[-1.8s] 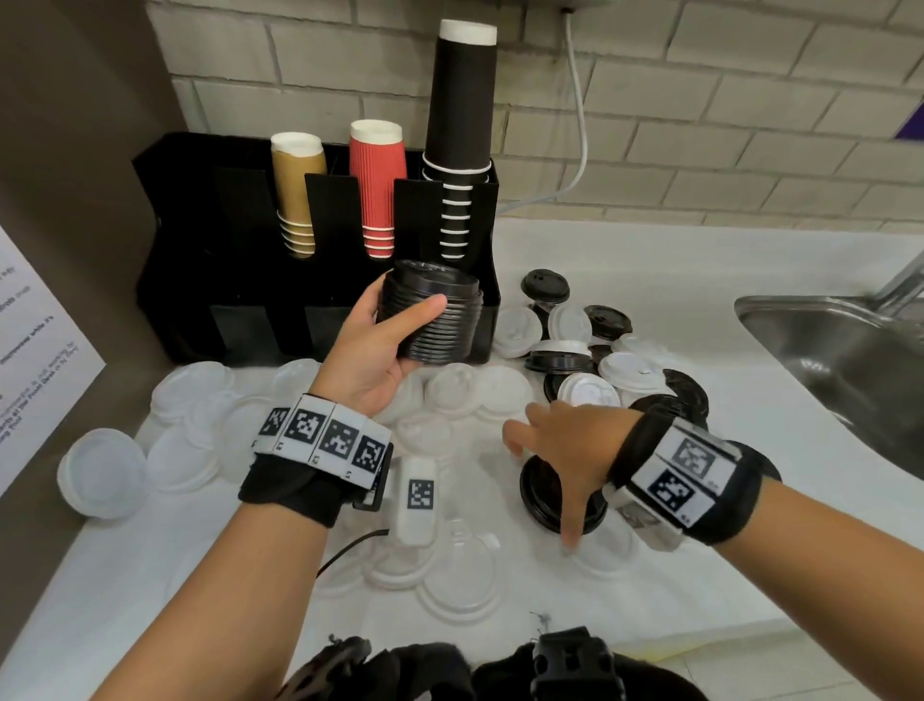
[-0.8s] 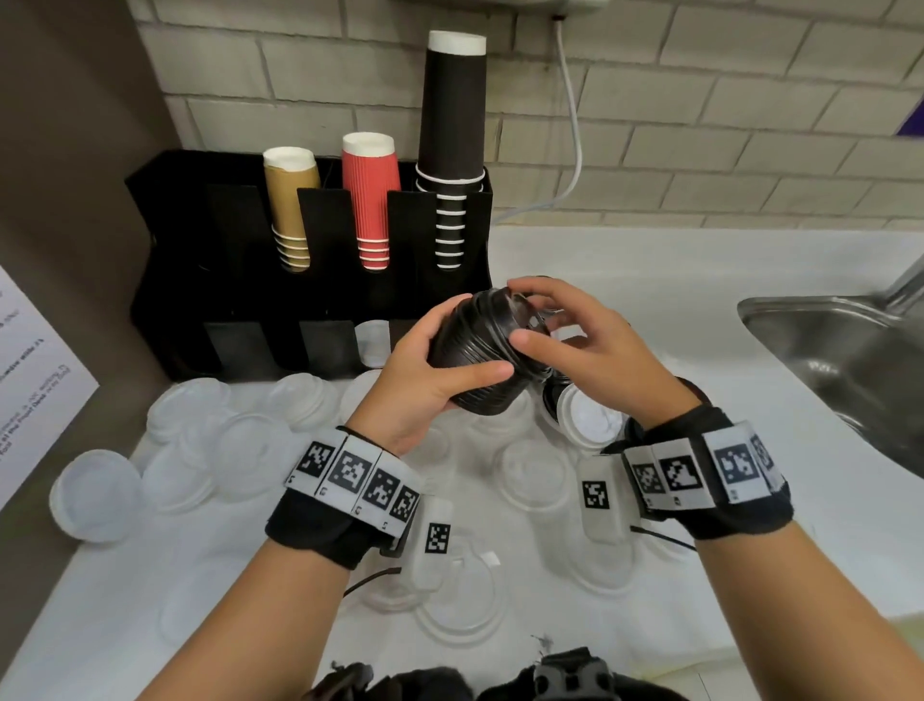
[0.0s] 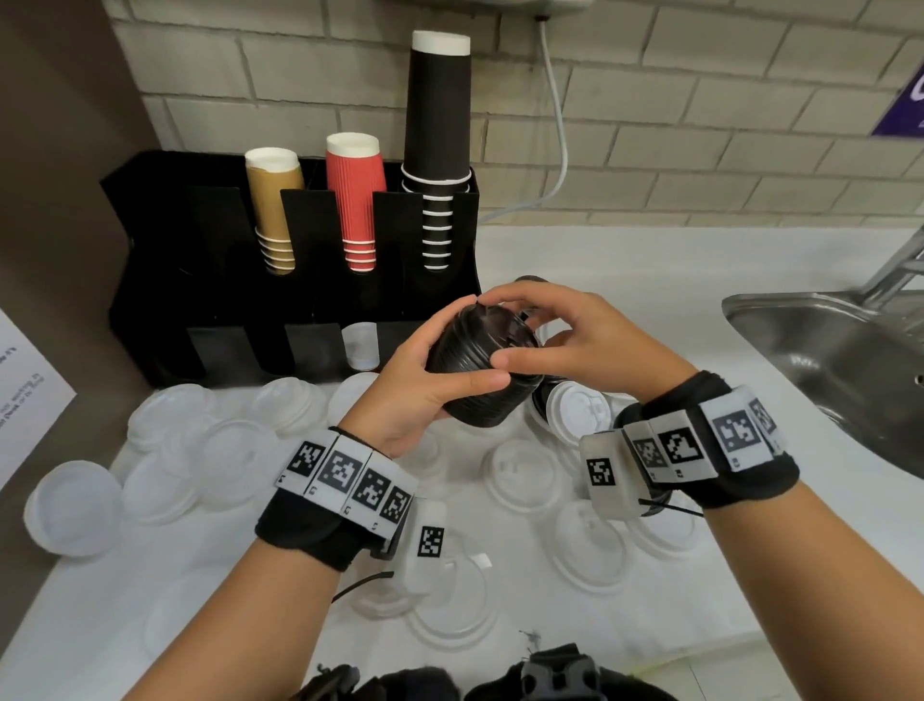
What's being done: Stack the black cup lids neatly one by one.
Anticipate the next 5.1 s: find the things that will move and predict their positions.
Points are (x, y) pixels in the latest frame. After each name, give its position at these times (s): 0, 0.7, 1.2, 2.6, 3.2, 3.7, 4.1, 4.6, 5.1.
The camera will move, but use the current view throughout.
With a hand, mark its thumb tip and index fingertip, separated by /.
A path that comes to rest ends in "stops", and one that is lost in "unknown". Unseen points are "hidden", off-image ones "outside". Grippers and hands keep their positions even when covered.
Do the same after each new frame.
stack of black cup lids: (484, 364) (452, 326) (489, 348) (509, 379) (496, 359) (509, 369) (514, 382) (516, 382) (518, 366)
black cup lid: hidden (648, 434) (628, 380) (534, 355) hidden hidden hidden hidden hidden
black cup lid: (628, 485) (628, 485) (628, 485) (628, 485) (633, 477) (562, 352) (548, 360) (547, 361) hidden
left hand: (507, 377)/(488, 298) (464, 326)/(447, 271) (505, 355)/(491, 295) (534, 391)/(518, 315) (516, 367)/(497, 303) (535, 386)/(519, 310) (534, 401)/(520, 316) (534, 392)/(527, 317) (521, 367)/(518, 307)
right hand: (492, 354)/(477, 304) (627, 461)/(632, 396) (617, 389)/(614, 338) (539, 349)/(522, 306) (610, 488)/(620, 438) (556, 342)/(561, 303) (531, 355)/(526, 310) (528, 367)/(528, 317) (704, 485)/(715, 421)

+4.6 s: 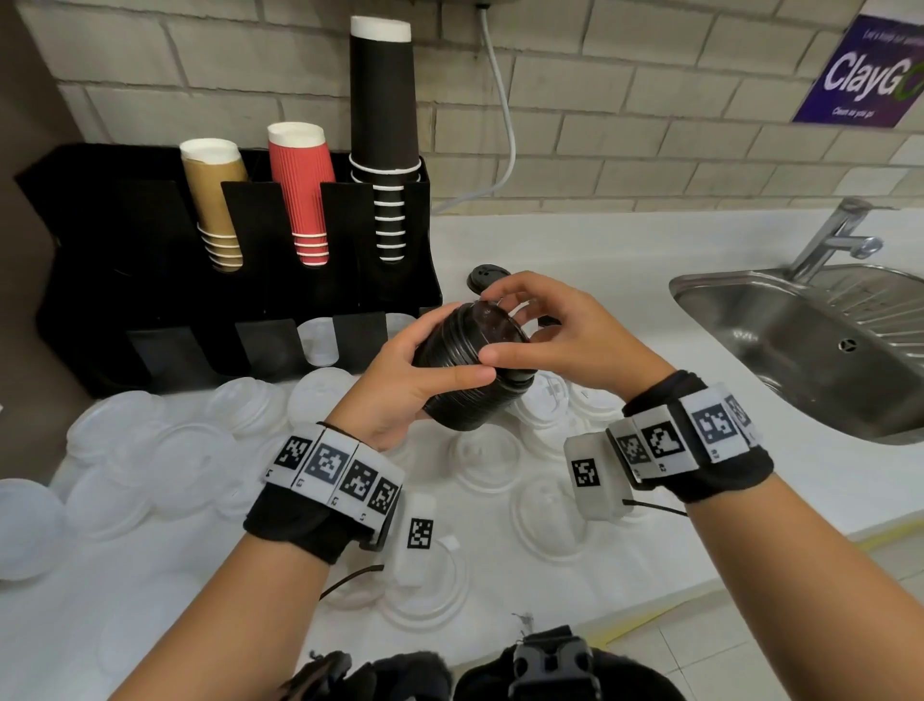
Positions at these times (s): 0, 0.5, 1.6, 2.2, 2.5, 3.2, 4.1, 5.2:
stack of black cup lids: (472, 366) (473, 350) (498, 368) (494, 358) (443, 321) (395, 313) (384, 315) (423, 339)
black cup lid: hidden (676, 447) (525, 341) (516, 328) hidden hidden hidden hidden
black cup lid: (513, 357) (513, 357) (513, 357) (513, 357) (513, 357) (493, 353) (480, 362) (438, 302)
left hand: (489, 372)/(480, 301) (475, 350)/(470, 292) (508, 377)/(503, 308) (501, 360)/(495, 300) (433, 325)/(427, 274) (384, 314)/(373, 267) (377, 315)/(366, 269) (434, 343)/(419, 283)
right hand: (482, 350)/(481, 301) (656, 453)/(664, 394) (522, 343)/(512, 294) (502, 337)/(494, 283) (541, 380)/(537, 330) (487, 365)/(502, 341) (461, 364)/(490, 348) (443, 319)/(414, 270)

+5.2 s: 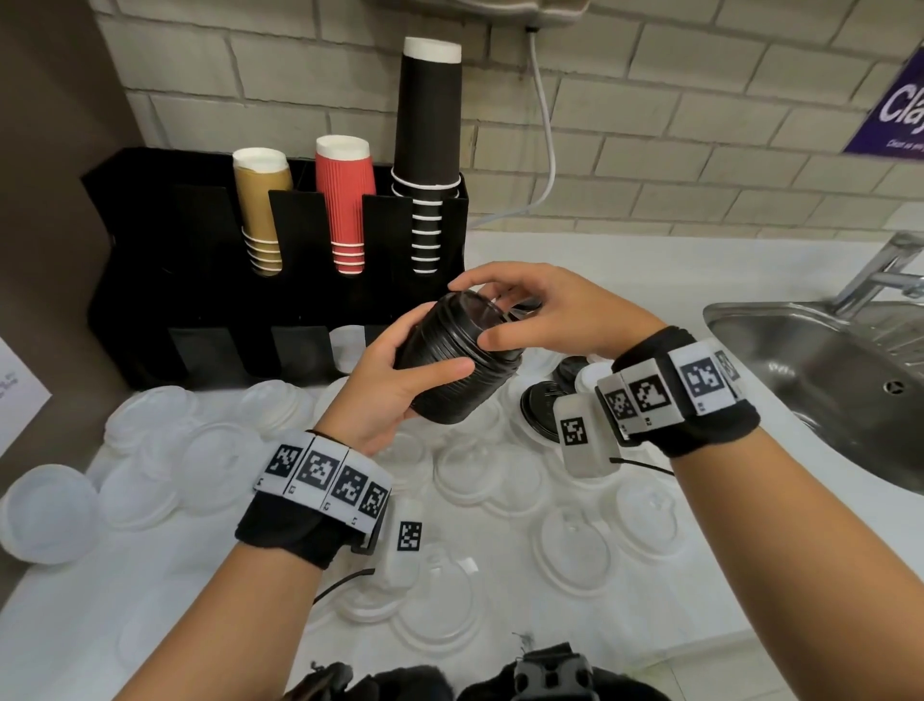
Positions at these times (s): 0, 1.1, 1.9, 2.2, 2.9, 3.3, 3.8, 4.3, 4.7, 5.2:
stack of black cup lids: (456, 357) (452, 352) (467, 366) (471, 372) (482, 345) (479, 345) (477, 343) (491, 355) (486, 352) (479, 353)
black cup lid: (547, 411) (554, 404) (492, 328) (495, 338) hidden hidden hidden hidden hidden hidden
black cup lid: hidden hidden hidden hidden (657, 406) (657, 406) (649, 399) (569, 302) (515, 314) (504, 316)
left hand: (469, 363)/(455, 300) (432, 331)/(440, 306) (466, 355)/(463, 312) (466, 359)/(463, 315) (457, 334)/(465, 302) (455, 330)/(459, 300) (455, 330)/(459, 298) (475, 342)/(474, 307) (479, 346)/(470, 301) (472, 344)/(467, 301)
right hand: (477, 338)/(452, 288) (551, 420)/(536, 375) (487, 342)/(470, 280) (488, 352)/(463, 291) (605, 365)/(610, 344) (638, 378)/(656, 362) (620, 376)/(655, 372) (568, 286)/(576, 244) (497, 318)/(493, 274) (480, 330)/(471, 279)

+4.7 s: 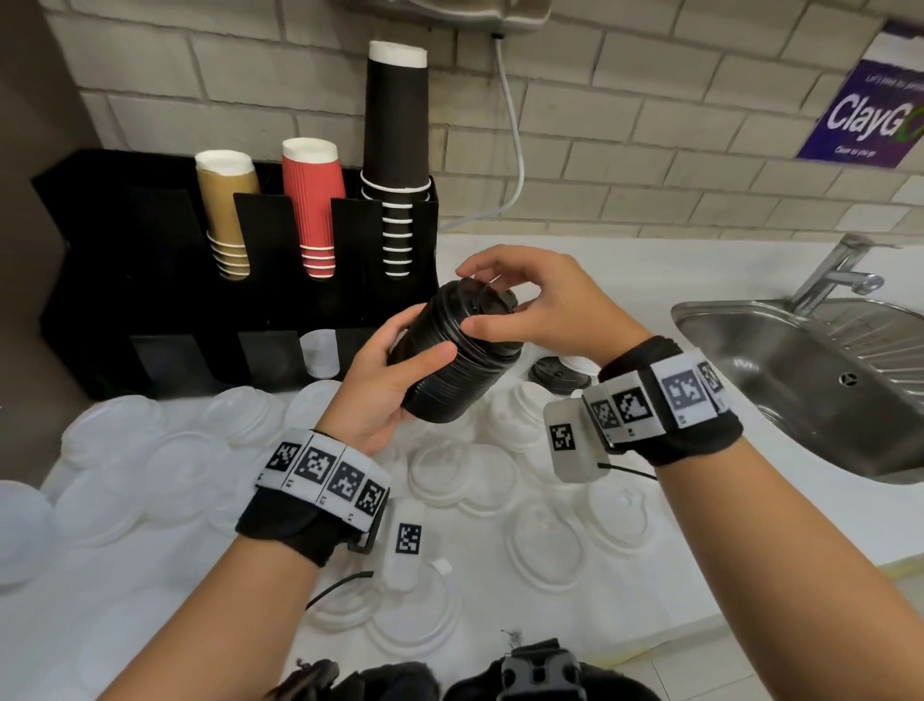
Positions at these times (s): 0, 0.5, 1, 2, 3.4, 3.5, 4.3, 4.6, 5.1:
stack of black cup lids: (455, 353) (447, 354) (431, 339) (428, 347) (372, 315) (363, 313) (351, 309) stops
black cup lid: (559, 376) (559, 376) (557, 374) (514, 303) hidden hidden hidden hidden hidden
black cup lid: hidden hidden hidden hidden hidden hidden (462, 329) (479, 343) (470, 343)
left hand: (447, 347)/(439, 303) (440, 345)/(436, 303) (411, 332)/(410, 295) (412, 337)/(410, 304) (351, 314)/(342, 277) (340, 311)/(332, 273) (327, 305)/(318, 273) stops
right hand: (464, 319)/(459, 275) (448, 331)/(438, 281) (550, 375)/(535, 337) (521, 310)/(510, 267) (462, 356)/(455, 305) (465, 364)/(448, 308) (475, 327)/(461, 314) (464, 335)/(458, 316) (495, 369)/(458, 334)

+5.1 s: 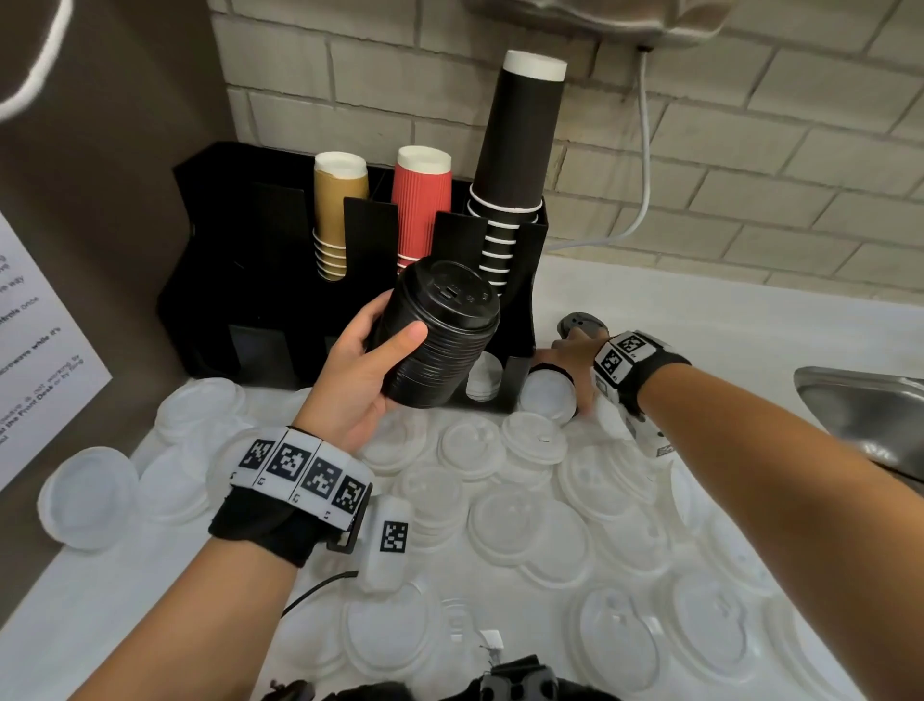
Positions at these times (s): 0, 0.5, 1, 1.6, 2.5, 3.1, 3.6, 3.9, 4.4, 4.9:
stack of black cup lids: (437, 332) (455, 346) (514, 365) (517, 373) (497, 336) (487, 327) (487, 330) (479, 323) (504, 345) (530, 358)
black cup lid: (553, 379) (591, 337) (550, 319) (549, 331) hidden hidden hidden hidden hidden hidden
black cup lid: hidden hidden hidden hidden (583, 365) (572, 367) (562, 371) (567, 343) (576, 278) (569, 308)
left hand: (417, 329)/(411, 289) (440, 339)/(429, 299) (496, 362)/(486, 313) (504, 367)/(499, 323) (471, 330)/(468, 295) (458, 308)/(462, 292) (475, 344)/(471, 302) (476, 341)/(465, 297) (495, 362)/(489, 312) (522, 383)/(516, 318)
right hand: (577, 412)/(541, 365) (580, 354)/(594, 303) (557, 353)/(561, 310) (561, 365)/(536, 289) (581, 323)/(589, 327) (568, 368)/(575, 337) (556, 374)/(564, 355) (554, 330)/(565, 319) (585, 285)/(578, 241) (566, 323)/(544, 278)

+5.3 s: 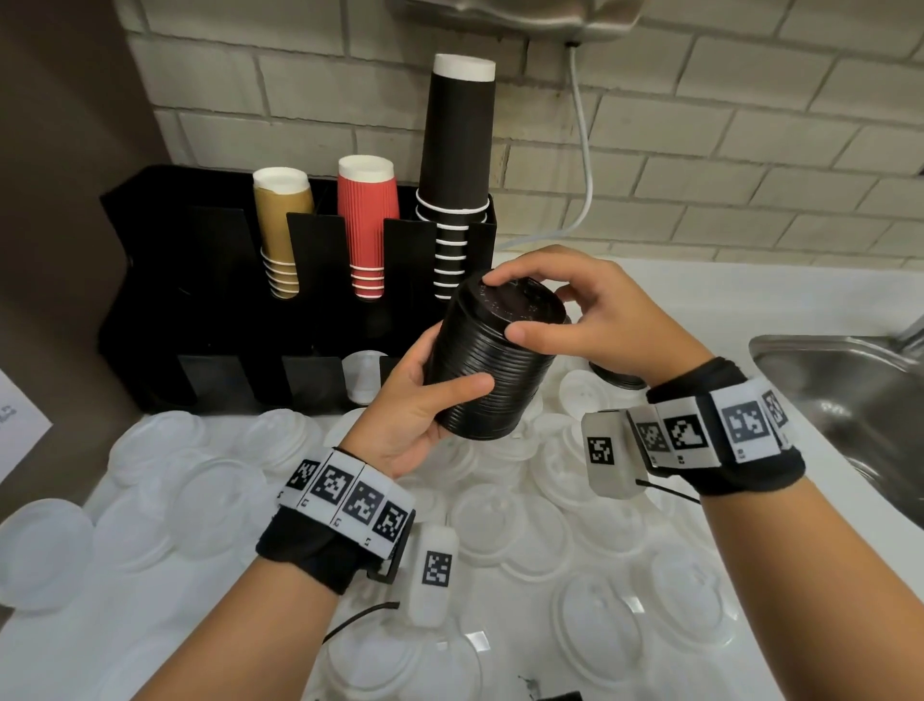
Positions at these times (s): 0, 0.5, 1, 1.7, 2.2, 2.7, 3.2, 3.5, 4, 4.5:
stack of black cup lids: (494, 357) (498, 333) (489, 326) (483, 333) (497, 348) (502, 350) (493, 324) (468, 290) (460, 267) (454, 278)
black cup lid: (618, 374) (618, 374) (620, 368) (615, 350) (589, 263) (551, 275) (534, 220) hidden hidden hidden
left hand: (491, 385)/(479, 322) (502, 383)/(485, 313) (484, 368)/(473, 306) (482, 373)/(470, 311) (496, 387)/(481, 322) (502, 393)/(489, 321) (487, 375)/(475, 305) (477, 337)/(454, 279) (465, 306)/(446, 261) (463, 325)/(437, 268)
right hand: (506, 327)/(491, 279) (607, 305)/(594, 309) (600, 374)/(601, 352) (607, 367)/(593, 334) (560, 310)/(528, 235) (540, 326)/(486, 262) (527, 275)/(496, 210) (546, 295)/(541, 303) (539, 344)/(560, 332) (542, 301)/(561, 299)

